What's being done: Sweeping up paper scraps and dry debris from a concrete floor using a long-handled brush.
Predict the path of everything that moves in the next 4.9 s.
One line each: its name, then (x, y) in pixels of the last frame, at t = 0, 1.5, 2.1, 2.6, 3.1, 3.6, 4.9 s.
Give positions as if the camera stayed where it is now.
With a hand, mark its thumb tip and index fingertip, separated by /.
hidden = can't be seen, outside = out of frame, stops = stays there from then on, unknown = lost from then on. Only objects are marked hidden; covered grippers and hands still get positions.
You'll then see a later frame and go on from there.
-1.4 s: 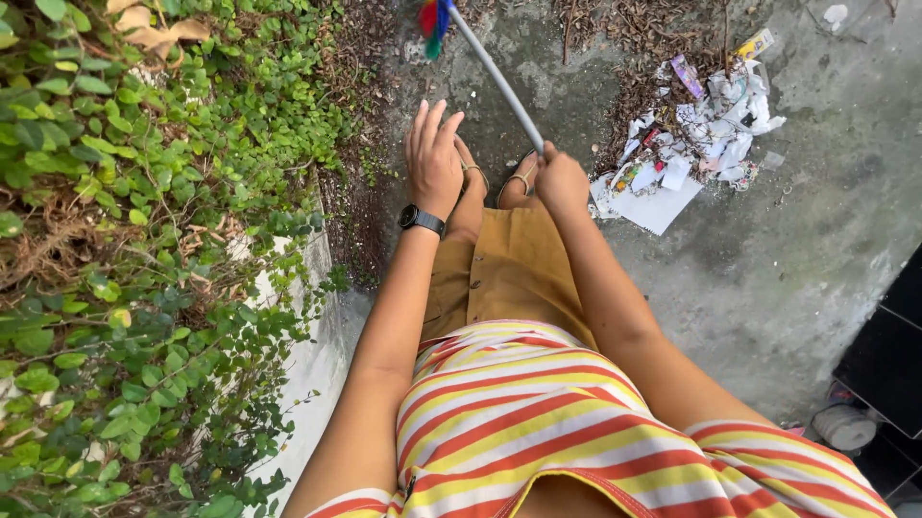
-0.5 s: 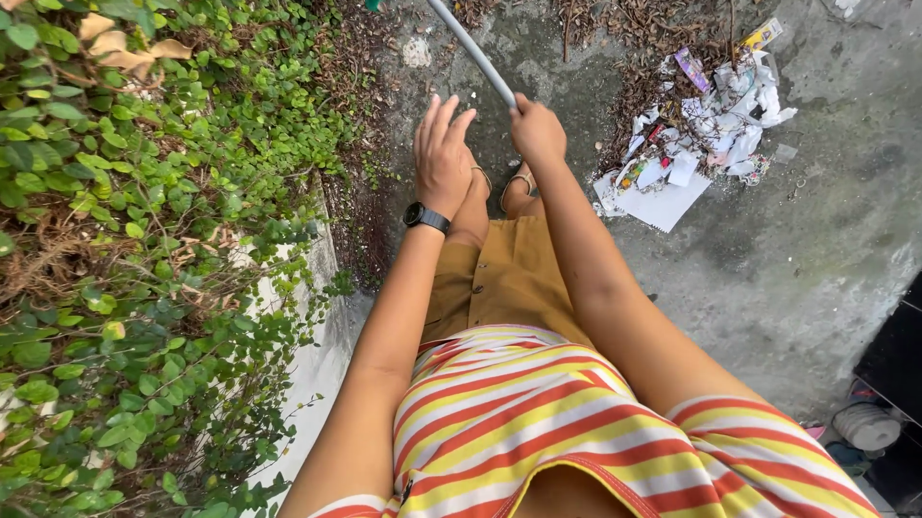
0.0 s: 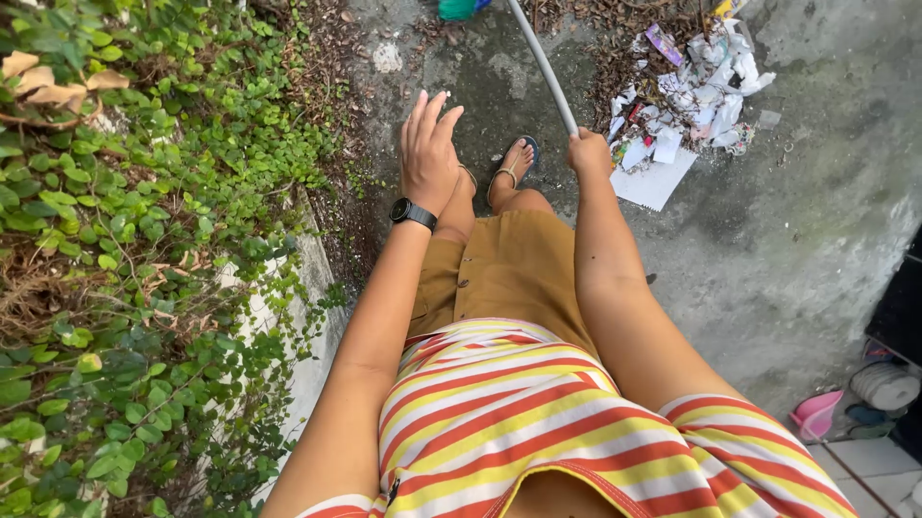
long-handled broom with multicolored bristles: (540, 58) (506, 104) (510, 138) (523, 104) (589, 99) (595, 120) (426, 131)
left hand: (446, 138)/(457, 106) (487, 127)/(503, 100) (501, 128)/(519, 105) (497, 133)/(515, 108) (483, 131)/(501, 104) (477, 120)/(494, 92) (468, 150)/(482, 125)
right hand: (573, 134)/(575, 129) (555, 174)/(557, 165) (559, 198)/(560, 186) (571, 197)/(573, 184) (610, 198)/(617, 185) (633, 195)/(633, 196) (517, 202)/(518, 190)

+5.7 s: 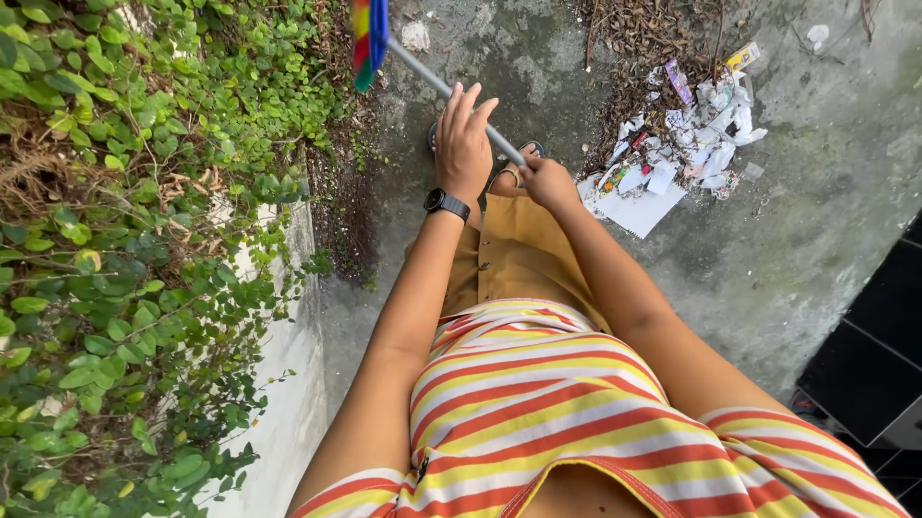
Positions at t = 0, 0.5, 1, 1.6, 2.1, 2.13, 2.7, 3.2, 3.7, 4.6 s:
long-handled broom with multicolored bristles: (441, 89) (483, 86) (519, 75) (538, 65) (489, 56) (495, 52) (479, 46) (577, 67) (572, 71) (590, 92)
left hand: (479, 123)/(491, 99) (463, 119)/(474, 93) (458, 111)/(467, 83) (465, 113)/(478, 85) (453, 108)/(465, 81) (451, 109)/(462, 82) (460, 107)/(474, 79) (466, 112)/(481, 84) (466, 109)/(485, 78) (511, 116)/(535, 89)
right hand: (522, 166)/(523, 159) (555, 161)/(559, 151) (576, 158)/(580, 154) (581, 141)/(585, 145) (538, 106)/(541, 109) (548, 108)/(550, 111) (536, 128)/(537, 131) (586, 152)/(587, 158) (605, 146)/(605, 148) (607, 189)/(611, 192)

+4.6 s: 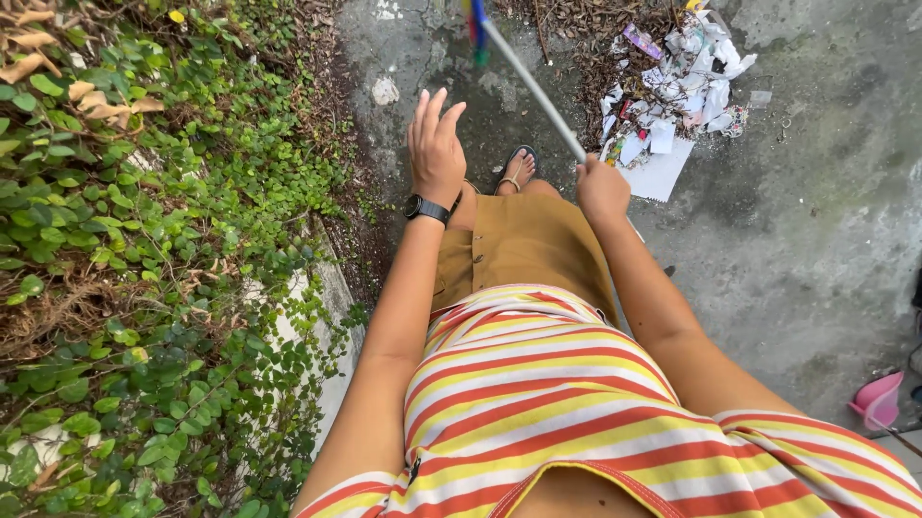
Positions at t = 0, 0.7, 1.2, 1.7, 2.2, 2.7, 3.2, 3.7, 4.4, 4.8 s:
long-handled broom with multicolored bristles: (532, 86) (591, 115) (643, 132) (607, 180) (635, 179) (706, 141) (815, 210) (707, 238) (714, 271) (695, 252)
pile of paper scraps and dry debris: (668, 98) (668, 98) (668, 98) (668, 98) (668, 98) (729, 141) (720, 145) (715, 154) (704, 148) (706, 151)
left hand: (450, 132)/(461, 103) (499, 124)/(512, 100) (540, 159)/(555, 134) (573, 174)/(584, 153) (596, 184)/(611, 163) (601, 186)/(617, 166) (676, 182)/(699, 168) (710, 185)/(739, 174) (724, 182)/(760, 175) (702, 177)/(735, 173)
right hand: (579, 167)/(586, 169) (628, 181)/(634, 183) (682, 182)/(680, 181) (675, 213)/(674, 201) (698, 228)/(698, 217) (752, 221)/(757, 211) (802, 299)/(814, 291) (699, 297)/(697, 293) (693, 334)/(692, 336) (678, 331)/(685, 327)

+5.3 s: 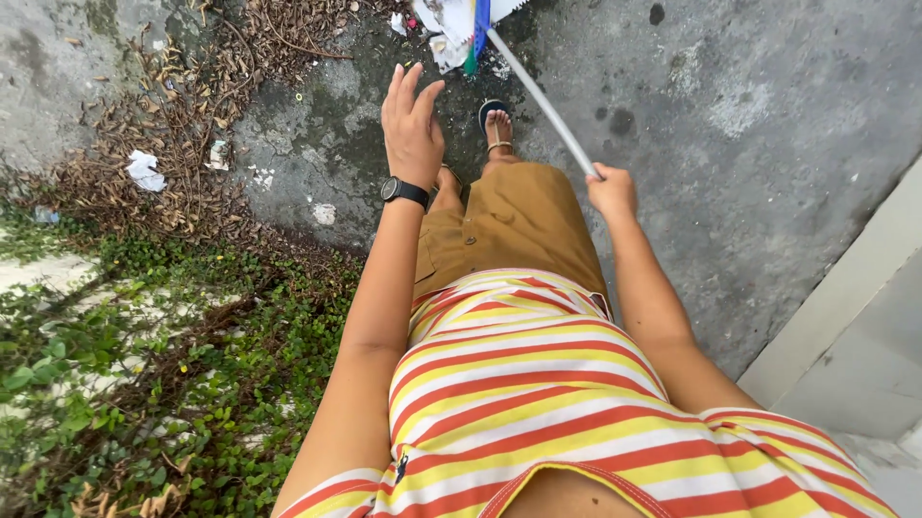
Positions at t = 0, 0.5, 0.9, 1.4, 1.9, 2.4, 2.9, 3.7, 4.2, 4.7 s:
long-handled broom with multicolored bristles: (539, 96) (519, 100) (560, 102) (528, 111) (498, 75) (567, 59) (596, 53) outside outside outside
pile of paper scraps and dry debris: (449, 22) (451, 13) (453, 10) outside (429, 4) outside outside outside outside outside
left hand: (425, 114)/(437, 84) (452, 106)/(471, 73) (453, 100)/(473, 70) (435, 85)/(452, 54) (434, 86)/(451, 60) (441, 80)/(459, 48) (466, 39)/(488, 4) outside outside outside
right hand: (590, 175)/(596, 163) (558, 178)/(563, 168) (578, 190)/(582, 181) (573, 207)/(574, 197) (541, 146)/(544, 137) (602, 150)/(612, 139) (642, 133)/(646, 123) (725, 51)/(730, 40) (698, 45)/(697, 39) (666, 52)/(665, 46)

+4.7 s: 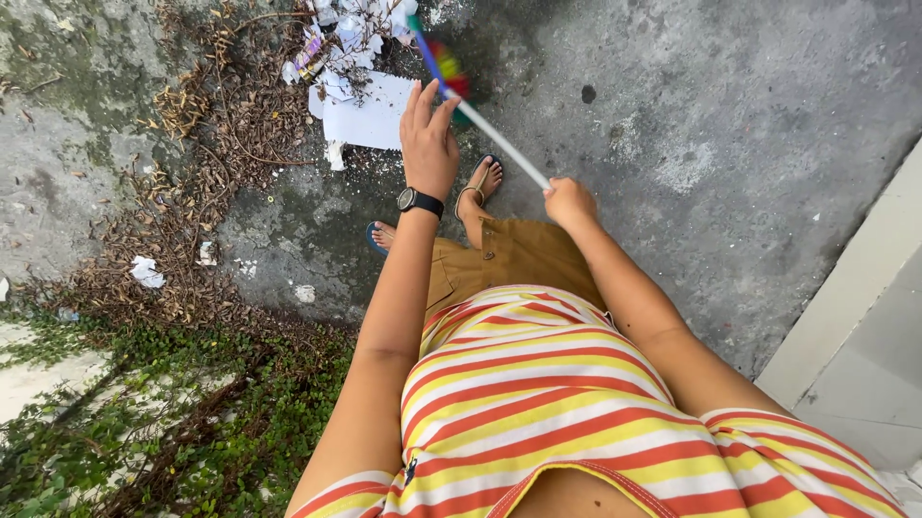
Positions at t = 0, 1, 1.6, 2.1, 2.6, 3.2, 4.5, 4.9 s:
long-handled broom with multicolored bristles: (500, 140) (487, 106) outside outside outside outside outside outside
pile of paper scraps and dry debris: (353, 78) (352, 77) (342, 18) outside (347, 54) stops
left hand: (438, 129)/(454, 101) (454, 117)/(468, 84) (434, 10)/outside outside outside outside outside outside
right hand: (548, 190)/(550, 180) (554, 155)/(555, 140) (594, 37)/(595, 33) outside outside outside outside outside

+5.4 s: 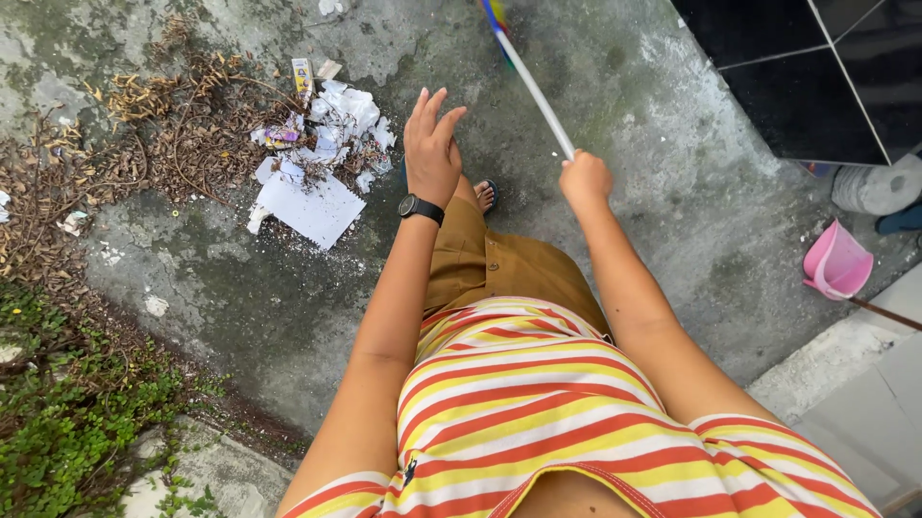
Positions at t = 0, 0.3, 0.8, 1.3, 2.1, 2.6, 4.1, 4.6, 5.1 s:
long-handled broom with multicolored bristles: (534, 92) (465, 120) (529, 11) (469, 45) outside outside outside outside outside
left hand: (443, 138)/(460, 111) (437, 129)/(451, 103) (437, 59)/(450, 31) outside outside outside outside outside outside
right hand: (567, 161)/(573, 154) (512, 164)/(515, 158) (570, 90)/(579, 83) (523, 78)/(526, 62) (539, 4)/(540, 2) outside outside outside outside

